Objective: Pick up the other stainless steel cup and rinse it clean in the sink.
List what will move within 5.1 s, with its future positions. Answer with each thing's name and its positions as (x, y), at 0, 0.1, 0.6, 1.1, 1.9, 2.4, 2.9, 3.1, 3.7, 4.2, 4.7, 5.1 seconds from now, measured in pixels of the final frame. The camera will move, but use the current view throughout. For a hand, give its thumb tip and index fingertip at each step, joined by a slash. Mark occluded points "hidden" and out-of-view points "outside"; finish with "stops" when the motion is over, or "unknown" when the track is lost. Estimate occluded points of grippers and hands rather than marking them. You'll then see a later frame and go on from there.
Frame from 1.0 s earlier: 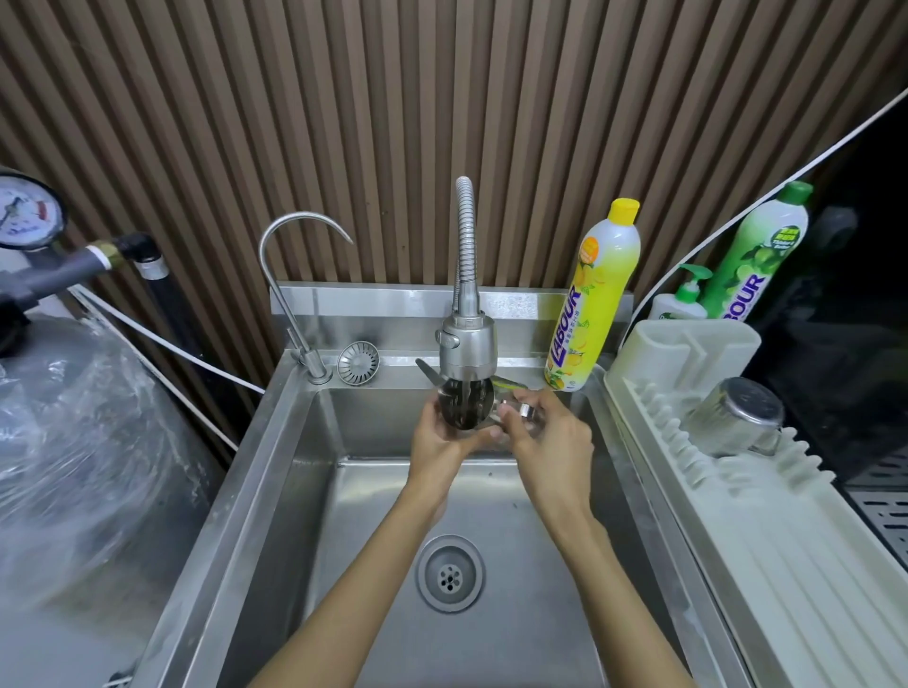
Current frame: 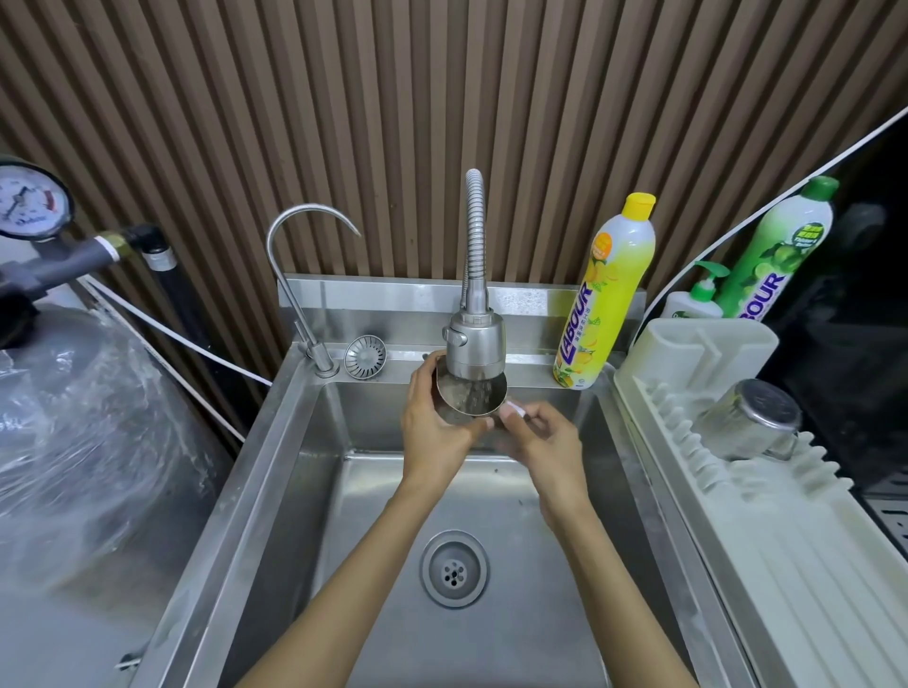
stainless steel cup with handle: (474, 403) (468, 402) (488, 407) (454, 409) (464, 397) (490, 404) (462, 402) (475, 450) (471, 399) (458, 437) (452, 418) (466, 437)
left hand: (503, 420)/(452, 357) (499, 416)/(445, 353) (519, 444)/(483, 401) (494, 416)/(438, 374) (495, 418)/(443, 348) (521, 443)/(485, 398) (494, 417)/(440, 357) (514, 427)/(466, 404) (486, 418)/(447, 350) (437, 494)/(446, 475) (417, 390)/(465, 415) (476, 414)/(481, 410)
right hand: (504, 405)/(505, 419) (493, 411)/(493, 429) (519, 406)/(528, 413) (485, 417)/(480, 436) (485, 417)/(486, 434) (520, 411)/(527, 415) (485, 418)/(488, 436) (509, 413)/(526, 437) (488, 410)/(500, 427) (478, 427)/(468, 412) (479, 458)/(474, 457) (463, 447)/(478, 395)

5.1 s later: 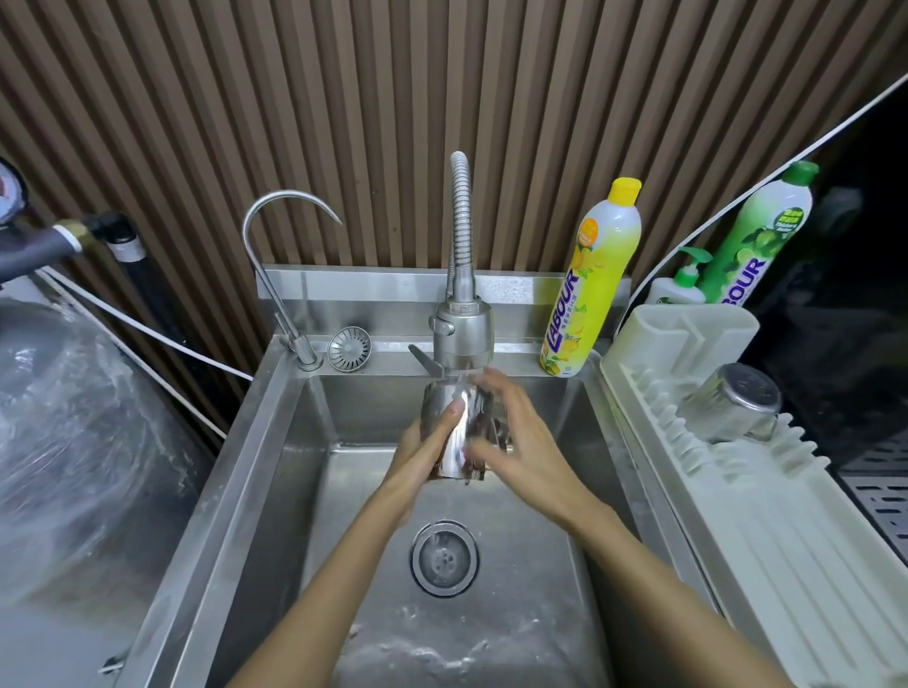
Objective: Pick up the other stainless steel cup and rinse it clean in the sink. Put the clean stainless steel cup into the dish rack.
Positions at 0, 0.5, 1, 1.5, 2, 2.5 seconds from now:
stainless steel cup with handle: (455, 428) (439, 442) (443, 402) (726, 425) (788, 448) (777, 456)
left hand: (465, 404)/(470, 401) (430, 427)/(441, 405) (411, 429)/(420, 425) (594, 451)/(600, 443) (719, 473)/(750, 422) (728, 468)/(742, 418)
right hand: (453, 438)/(467, 385) (412, 426)/(428, 396) (421, 424)/(445, 372) (701, 405)/(761, 385) (763, 440)/(822, 410) (735, 451)/(807, 414)

